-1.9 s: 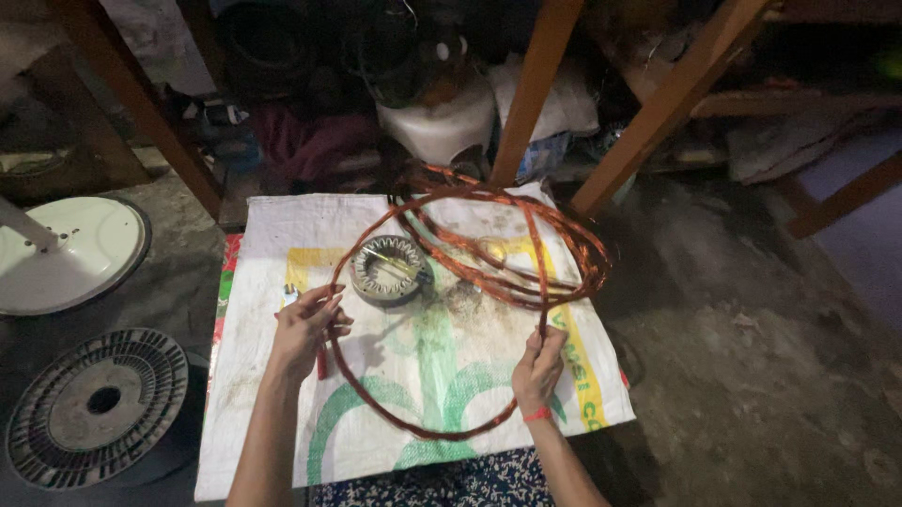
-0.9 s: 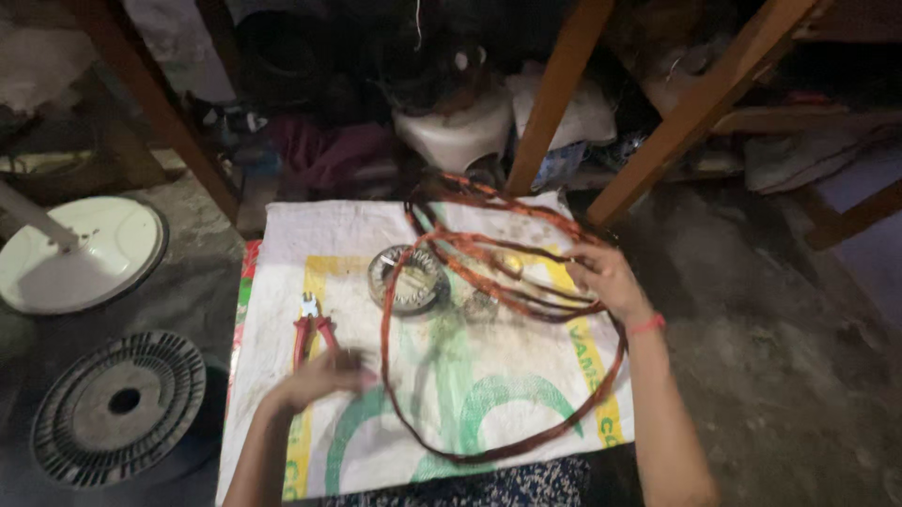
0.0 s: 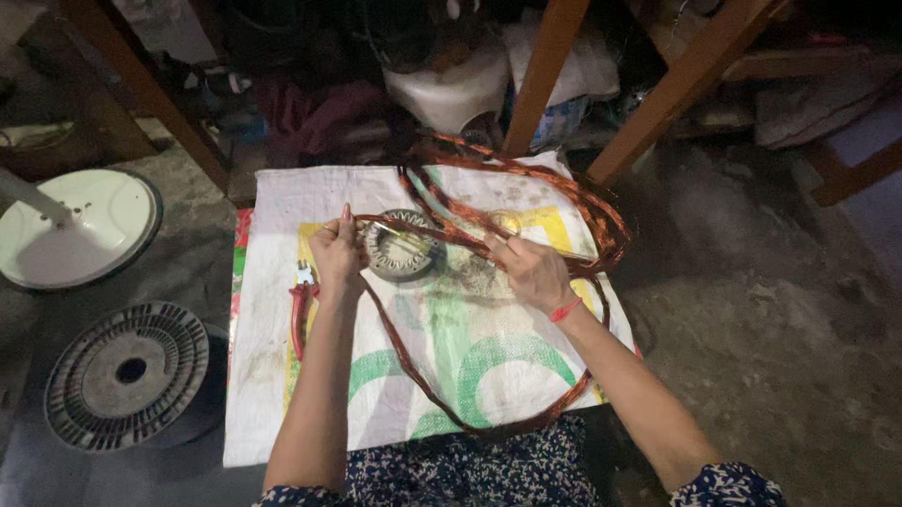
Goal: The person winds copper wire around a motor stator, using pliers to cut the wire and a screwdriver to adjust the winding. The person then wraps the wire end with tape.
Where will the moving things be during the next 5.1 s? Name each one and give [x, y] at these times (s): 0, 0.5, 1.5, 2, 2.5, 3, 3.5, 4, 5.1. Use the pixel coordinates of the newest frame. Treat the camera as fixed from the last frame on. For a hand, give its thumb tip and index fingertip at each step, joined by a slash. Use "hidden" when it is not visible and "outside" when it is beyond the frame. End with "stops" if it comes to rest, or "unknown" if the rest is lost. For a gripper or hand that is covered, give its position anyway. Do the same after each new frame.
single copper wire loop: [479, 320] [479, 322] [489, 318] [473, 308] [461, 331] [461, 341] [466, 340] [474, 317] [444, 320]
left hand: [346, 210]/[360, 227] [352, 216]/[363, 236] [354, 260]/[359, 280] [324, 255]/[329, 284] [307, 244]/[309, 267] [320, 252]/[317, 276] [313, 247]/[315, 268] [324, 240]/[325, 264] [272, 263]/[285, 290]
right hand: [510, 258]/[490, 240] [525, 248]/[509, 217] [436, 375]/[440, 370] [560, 246]/[564, 224] [562, 317]/[564, 315] [555, 312]/[555, 293] [525, 322]/[517, 310] [462, 392]/[468, 340] [506, 403]/[511, 361]

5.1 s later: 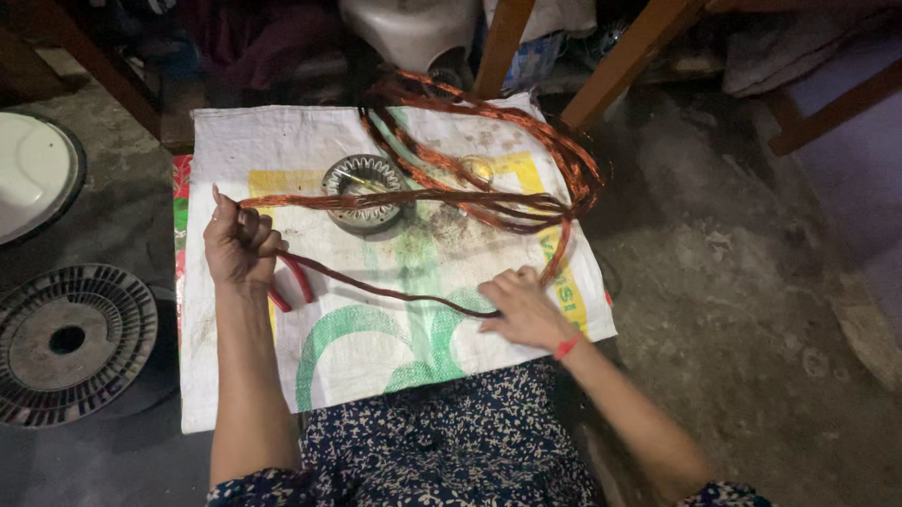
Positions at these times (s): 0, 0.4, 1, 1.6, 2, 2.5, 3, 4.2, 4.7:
single copper wire loop: [411, 253] [400, 247] [401, 259] [427, 276] [460, 271] [475, 272] [482, 271] [517, 243] [469, 112]
left hand: [214, 196]/[233, 226] [197, 195]/[218, 222] [194, 218]/[212, 238] [253, 207]/[269, 231] [307, 207]/[309, 228] [335, 227]/[338, 232] [334, 223]/[342, 228] [346, 245]/[338, 215] [351, 243]/[344, 218]
right hand: [476, 333]/[480, 292] [510, 315]/[529, 282] [527, 301]/[553, 286] [511, 254]/[522, 225] [511, 246]/[515, 246] [495, 236]/[508, 216] [483, 248]/[500, 229] [516, 175]/[513, 176] [515, 46]/[514, 77]

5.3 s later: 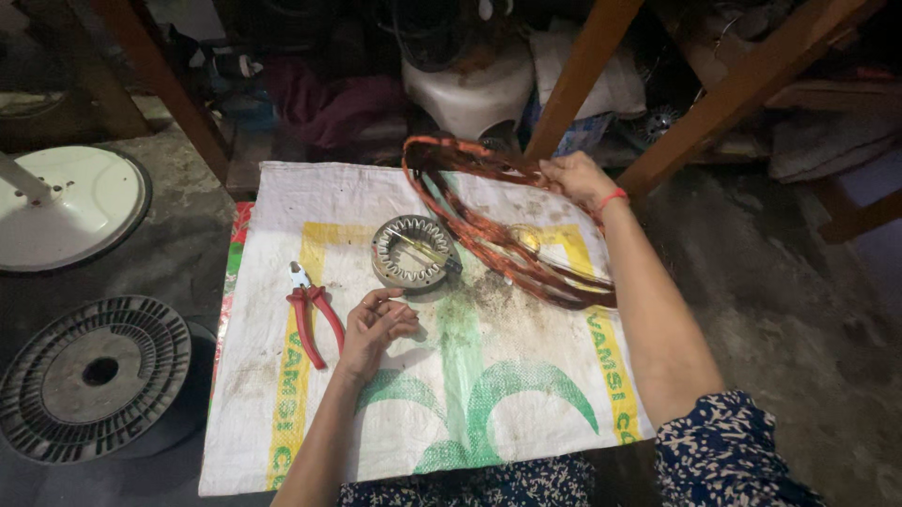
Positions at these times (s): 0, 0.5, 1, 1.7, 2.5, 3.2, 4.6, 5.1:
round metal motor stator: [413, 253] [413, 253] [413, 253] [413, 253] [412, 259] [431, 281] [462, 321] [464, 323]
yellow-handled screwdriver: [423, 249] [423, 249] [423, 249] [423, 249] hidden hidden [511, 303] [520, 301]
yellowish tape roll: [523, 241] [523, 241] [531, 238] [511, 214] [357, 249] stops
left hand: [397, 311]/[400, 292] [396, 306]/[403, 292] [395, 303]/[402, 292] [394, 309]/[400, 297] [433, 345]/[422, 333] [372, 318]/[366, 297] [425, 282]/[425, 268] [406, 279]/[442, 284]
right hand: [542, 166]/[544, 186] [536, 225]/[538, 220] [540, 233]/[543, 228] [517, 204]/[513, 195] [388, 273]/[388, 213] [423, 322]/[402, 231] [517, 316]/[516, 311] [519, 316]/[513, 313]

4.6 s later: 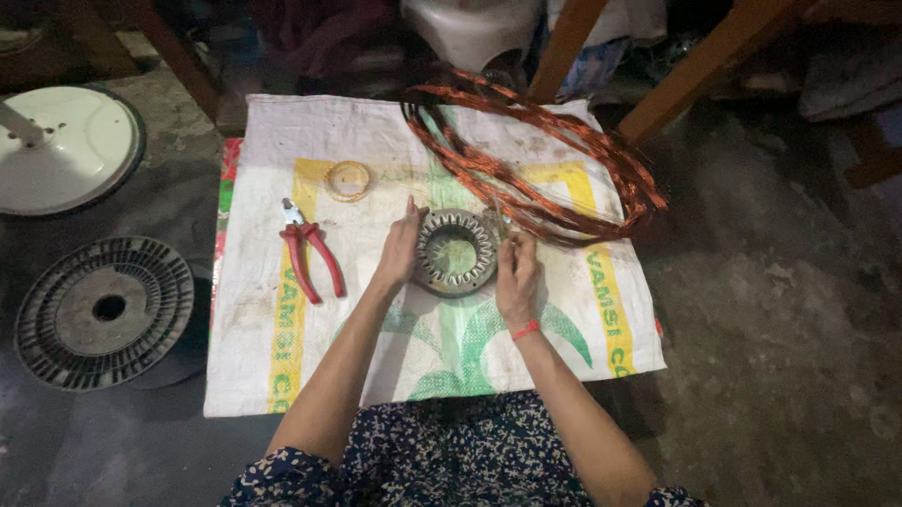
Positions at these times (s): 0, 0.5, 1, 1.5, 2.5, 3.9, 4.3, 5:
round metal motor stator: [455, 252] [458, 254] [465, 264] [467, 267] [441, 223] stops
yellow-handled screwdriver: [505, 234] [514, 232] [527, 235] [522, 228] [486, 282] [467, 267] [456, 267] [473, 263]
left hand: [413, 208]/[416, 196] [394, 205]/[432, 212] [433, 226]/[440, 220] [457, 250]/[446, 219] [472, 211]/[458, 186] [470, 205]/[453, 183] [478, 195]/[464, 174] [474, 189]/[438, 159]
right hand: [507, 242]/[506, 238] [509, 242]/[504, 240] [521, 242]/[510, 244] [519, 242]/[506, 250] [486, 283]/[489, 263] [466, 268]/[462, 256] [460, 274]/[456, 261] [477, 273]/[476, 264]

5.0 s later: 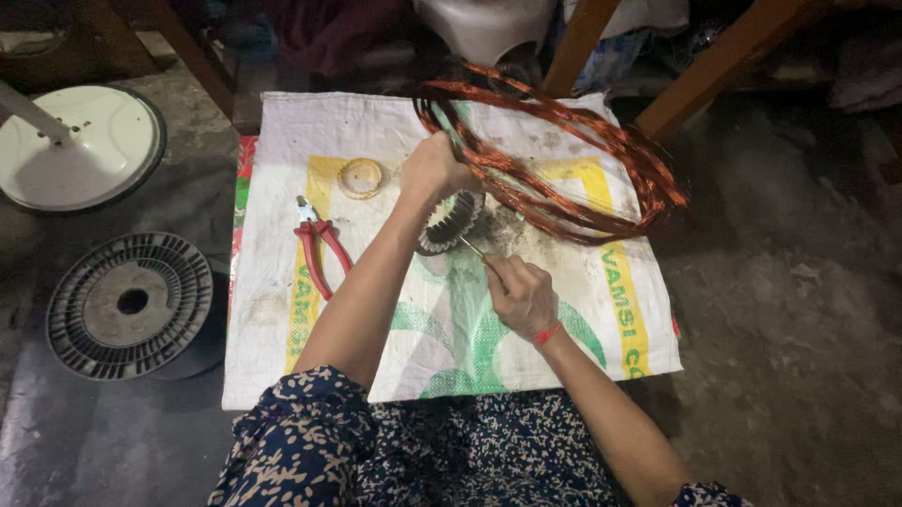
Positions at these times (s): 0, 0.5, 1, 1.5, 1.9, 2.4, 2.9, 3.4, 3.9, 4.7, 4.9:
yellow-handled screwdriver: [485, 261] [498, 266] [533, 267] [515, 274] [515, 274] [515, 274] [515, 274] [515, 274] [508, 270] [478, 245] [481, 241]
left hand: [485, 187]/[449, 158] [487, 192]/[466, 166] [486, 183]/[467, 163] [489, 193]/[473, 168] [507, 184]/[460, 133] [462, 232]/[421, 174] [465, 238]/[425, 174] [458, 251]/[417, 186] [448, 256]/[420, 195] [442, 290]/[372, 252] [471, 310]/[449, 284]
right hand: [489, 271]/[488, 262] [500, 272]/[501, 265] [532, 271]/[537, 265] [544, 242]/[554, 224] [544, 245]/[555, 225] [546, 244]/[564, 223] [545, 242]/[566, 223] [544, 240]/[560, 224] [507, 289]/[513, 273] [482, 258]/[490, 221] [486, 252]/[495, 220]

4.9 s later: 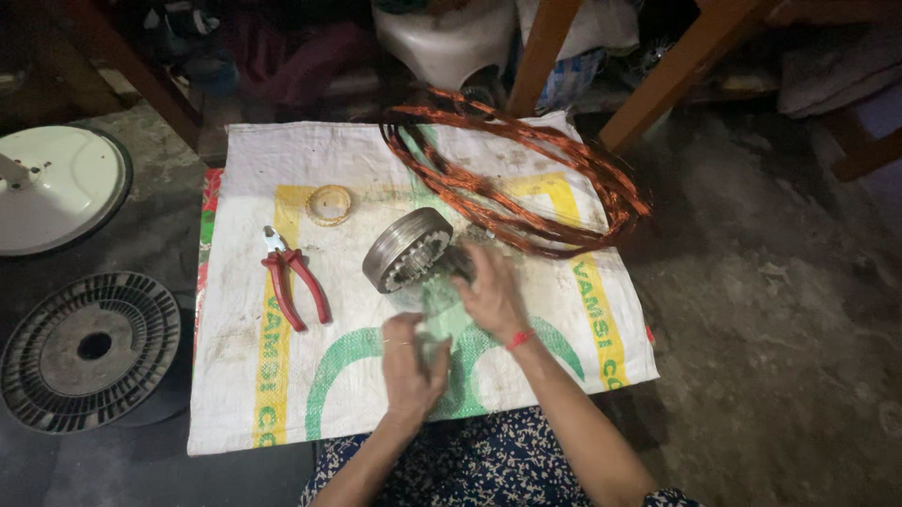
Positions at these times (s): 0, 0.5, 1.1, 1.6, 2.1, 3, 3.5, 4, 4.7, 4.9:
bundle of copper wire coils: [514, 175] [514, 175] [509, 167] [507, 160] [506, 169] [510, 180] [506, 184] [499, 196] stops
left hand: [448, 337]/[424, 312] [480, 321]/[475, 303] [478, 325]/[473, 313] [511, 280]/[499, 259] [515, 212]/[527, 211] [525, 202]/[522, 199] [512, 202]/[513, 216] [478, 322]/[458, 294] stops
right hand: [461, 276]/[467, 243] [534, 268]/[557, 194] [545, 252]/[549, 203] [548, 239]/[544, 186] [553, 252]/[564, 214] [510, 220]/[505, 200] [498, 333]/[483, 311] [515, 313]/[511, 294] [499, 322]/[508, 302] [499, 394]/[516, 359]

